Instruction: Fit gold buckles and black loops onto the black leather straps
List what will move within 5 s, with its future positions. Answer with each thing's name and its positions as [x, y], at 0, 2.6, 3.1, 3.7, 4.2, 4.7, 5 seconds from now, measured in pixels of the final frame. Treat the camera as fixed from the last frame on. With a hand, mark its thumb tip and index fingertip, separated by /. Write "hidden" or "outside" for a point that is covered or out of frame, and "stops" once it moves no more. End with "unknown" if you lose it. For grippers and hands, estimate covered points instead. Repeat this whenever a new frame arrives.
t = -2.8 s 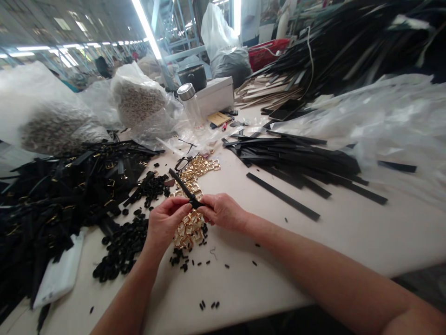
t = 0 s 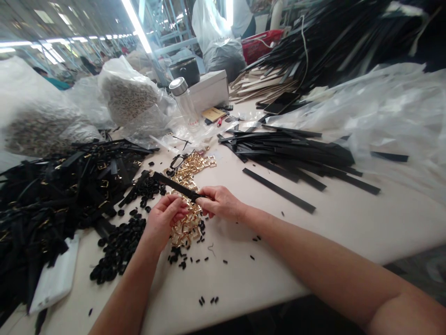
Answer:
black leather strap: [279, 190] hidden [214, 201] [206, 201] [169, 160] [206, 191] [203, 202]
left hand: [184, 201]/[184, 199] [191, 206]/[183, 182] [192, 207]/[193, 200] [184, 203]/[182, 199] [162, 197]/[153, 198] [187, 207]/[186, 198] [187, 203]/[184, 201]

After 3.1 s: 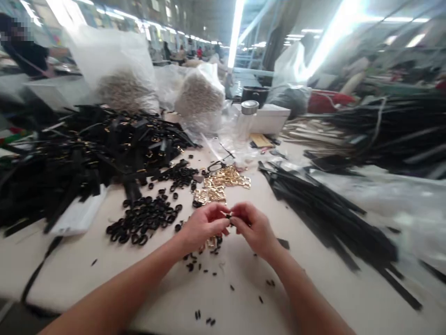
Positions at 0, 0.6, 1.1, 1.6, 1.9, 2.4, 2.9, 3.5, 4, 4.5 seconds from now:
black leather strap: [240, 221] [236, 219] [233, 169] [239, 209] [234, 219] [237, 216] [237, 219] [239, 220] [238, 225] [239, 215]
left hand: [231, 220]/[230, 213] [224, 212]/[218, 206] [212, 198]/[203, 195] [228, 218]/[225, 208] [227, 214]/[221, 209] [224, 210]/[218, 202] [223, 210]/[218, 199] [226, 213]/[222, 201] [229, 222]/[235, 219] [224, 215]/[221, 223]
right hand: [231, 216]/[232, 213] [229, 220]/[231, 215] [257, 207]/[251, 209] [246, 211]/[239, 206] [235, 220]/[232, 212] [237, 220]/[239, 213] [230, 221]/[228, 213] [228, 221]/[229, 217] [226, 223]/[227, 223] [235, 216]/[236, 217]

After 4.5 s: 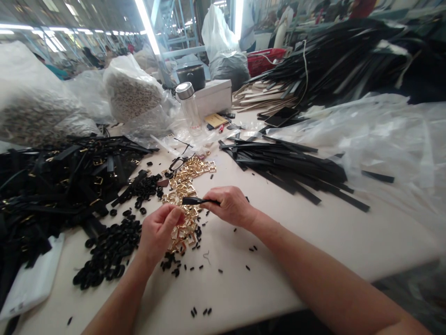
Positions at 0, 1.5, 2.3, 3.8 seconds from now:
black leather strap: [208, 202] [212, 203] [210, 207] [204, 210]
left hand: [180, 212]/[184, 220] [150, 222]/[148, 223] [185, 207]/[183, 210] [193, 213]/[187, 213]
right hand: [199, 205]/[203, 205] [200, 204]/[205, 207] [195, 207]/[199, 210] [192, 214]/[189, 209]

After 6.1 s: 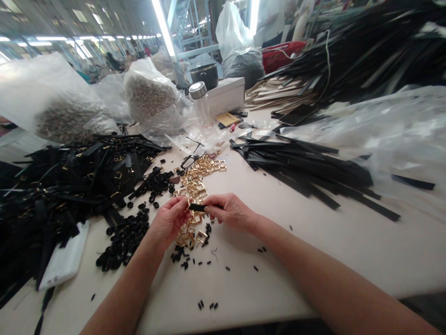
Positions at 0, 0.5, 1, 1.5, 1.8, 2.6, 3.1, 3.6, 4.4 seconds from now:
gold buckle: [190, 204] [189, 205] [200, 201] [202, 204] [202, 205] [203, 206] [194, 207] [200, 205] [203, 204]
left hand: [189, 201]/[188, 200] [191, 202]/[189, 201] [198, 205]/[196, 197] [202, 209]/[196, 202] [201, 209]/[195, 208] [202, 209]/[197, 210] [193, 205]/[189, 202] [200, 208]/[197, 206] [201, 208]/[195, 207]
right hand: [205, 211]/[199, 212] [205, 210]/[199, 212] [206, 208]/[202, 211] [202, 214]/[206, 222] [204, 217]/[207, 223] [199, 218]/[208, 223] [206, 212]/[206, 212] [205, 214]/[203, 214] [207, 213]/[207, 217]

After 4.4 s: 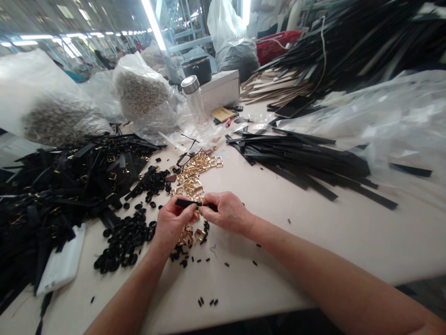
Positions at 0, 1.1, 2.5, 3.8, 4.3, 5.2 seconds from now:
black leather strap: [198, 204] [199, 203] [203, 208] [197, 168] [201, 167] [192, 180]
right hand: [204, 210]/[204, 215] [203, 210]/[207, 215] [202, 205]/[212, 209] [208, 191]/[208, 191] [208, 190]/[210, 189] [205, 202]/[208, 204]

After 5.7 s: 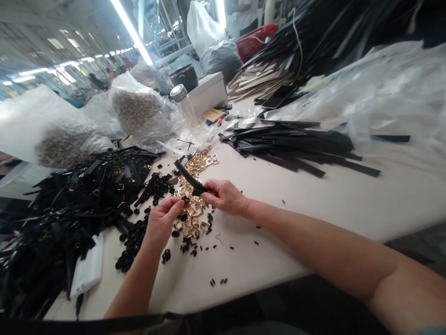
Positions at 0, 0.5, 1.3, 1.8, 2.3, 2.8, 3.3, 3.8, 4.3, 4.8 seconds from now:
black leather strap: [190, 179] [184, 189] [183, 188] [187, 187] [187, 188] [175, 208] [179, 199] [177, 198] [177, 201] [178, 196]
small black loop: [185, 199] [192, 198] [196, 202] [202, 200] [198, 200] [197, 209] [197, 202] [196, 200] [195, 199] [189, 200]
left hand: [184, 202]/[184, 203] [192, 203]/[188, 196] [194, 205]/[188, 202] [200, 205]/[198, 199] [197, 205]/[197, 201] [199, 214]/[196, 203] [182, 199]/[186, 193] [197, 204]/[194, 195] [191, 200]/[193, 196] [193, 198]/[199, 193]
right hand: [203, 197]/[205, 197] [201, 204]/[202, 205] [201, 207]/[203, 208] [206, 202]/[202, 205] [199, 202]/[200, 203] [201, 212]/[202, 215] [202, 205]/[203, 208] [201, 203]/[204, 207] [203, 201]/[205, 204] [197, 202]/[204, 208]

